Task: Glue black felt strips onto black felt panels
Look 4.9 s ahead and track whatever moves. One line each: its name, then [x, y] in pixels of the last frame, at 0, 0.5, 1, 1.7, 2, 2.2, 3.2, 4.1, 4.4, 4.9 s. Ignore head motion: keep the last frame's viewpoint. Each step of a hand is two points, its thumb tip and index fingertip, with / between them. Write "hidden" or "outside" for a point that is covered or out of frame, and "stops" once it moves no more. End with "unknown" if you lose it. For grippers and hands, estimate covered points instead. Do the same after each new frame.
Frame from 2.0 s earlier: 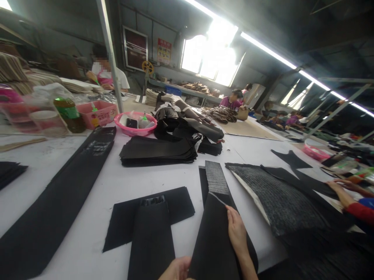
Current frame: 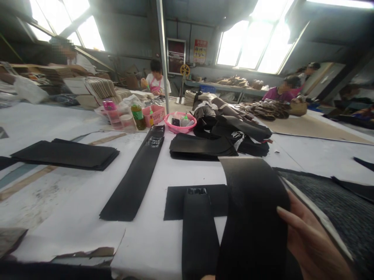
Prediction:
black felt strip with glued edge: [255, 222] [214, 221] [203, 223] [201, 218] stops
right hand: [273, 206]/[265, 185] [222, 206]/[219, 193] [210, 201]/[213, 207] [210, 199]/[212, 206] stops

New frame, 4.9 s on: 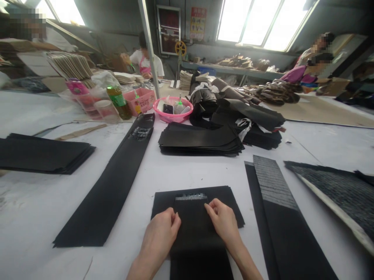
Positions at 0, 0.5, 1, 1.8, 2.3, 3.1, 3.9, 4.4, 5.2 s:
black felt strip with glued edge: [196, 240] [196, 244] [198, 246] [199, 249] [198, 247] [199, 248] [200, 258] [194, 251] [184, 267]
left hand: [175, 214]/[172, 226] [176, 213]/[174, 224] [176, 213]/[173, 224] [181, 215]/[194, 203] [181, 215]/[194, 203] [186, 217]/[192, 211] [203, 206]/[196, 212] [183, 207]/[178, 218] [177, 234]/[181, 232]
right hand: [208, 204]/[211, 214] [208, 204]/[211, 213] [208, 204]/[211, 213] [206, 207]/[209, 212] [205, 211]/[205, 212] [211, 206]/[203, 206] [208, 214]/[201, 205] [205, 209]/[200, 202] [210, 218]/[202, 213]

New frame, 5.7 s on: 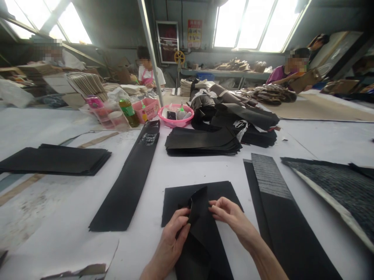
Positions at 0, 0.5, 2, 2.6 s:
black felt strip with glued edge: [193, 253] [197, 242] [195, 239] [215, 232]
black felt strip with glue patch: [214, 237] [200, 192] [195, 193] [191, 229]
left hand: [188, 226]/[193, 226] [190, 226]/[193, 215] [178, 203]/[184, 202] [178, 192]/[173, 202]
right hand: [214, 206]/[215, 208] [203, 215]/[196, 205] [201, 211]/[196, 202] [217, 216]/[208, 202]

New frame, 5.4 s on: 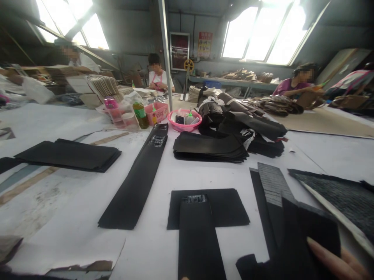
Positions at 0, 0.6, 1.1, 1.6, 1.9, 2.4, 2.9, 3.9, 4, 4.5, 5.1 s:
black felt strip with glued edge: hidden hidden [202, 241] [196, 232] [197, 229] [197, 229] [198, 229] [198, 229] [198, 230] [198, 231] [199, 235]

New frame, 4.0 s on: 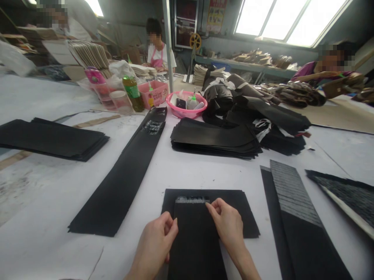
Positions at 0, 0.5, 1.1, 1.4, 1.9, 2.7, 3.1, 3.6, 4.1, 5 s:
black felt strip with glued edge: [195, 243] [195, 245] [196, 249] [197, 255] [197, 257] [196, 259] [196, 256] [196, 258] [196, 258] [195, 253]
left hand: [178, 219]/[172, 235] [177, 218]/[172, 232] [175, 219]/[171, 231] [174, 220]/[173, 224] [180, 222]/[191, 210] [185, 208]/[187, 207] [185, 206]/[191, 201] [185, 207]/[191, 199] [185, 207]/[192, 200] [185, 208]/[196, 199]
right hand: [210, 203]/[214, 214] [210, 203]/[213, 214] [210, 204]/[214, 213] [210, 203]/[214, 211] [210, 204]/[216, 208] [198, 202]/[197, 199] [198, 204]/[197, 203] [198, 204]/[195, 206] [199, 205]/[193, 203] [210, 204]/[202, 204]

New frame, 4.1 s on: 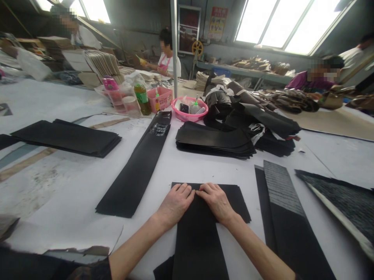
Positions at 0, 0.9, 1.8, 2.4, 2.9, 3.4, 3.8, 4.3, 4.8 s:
left hand: [189, 196]/[195, 191] [189, 198]/[198, 191] [189, 197]/[194, 192] [185, 197]/[192, 192] [183, 198]/[188, 192] [180, 198]/[187, 192] [177, 199]/[183, 193] [186, 199]/[190, 193] [188, 199]/[189, 194]
right hand: [201, 195]/[196, 193] [210, 195]/[204, 194] [198, 197]/[193, 190] [199, 197]/[192, 190] [200, 197]/[192, 190] [199, 197]/[191, 191] [200, 197]/[192, 191] [205, 199]/[199, 193] [210, 193]/[210, 189]

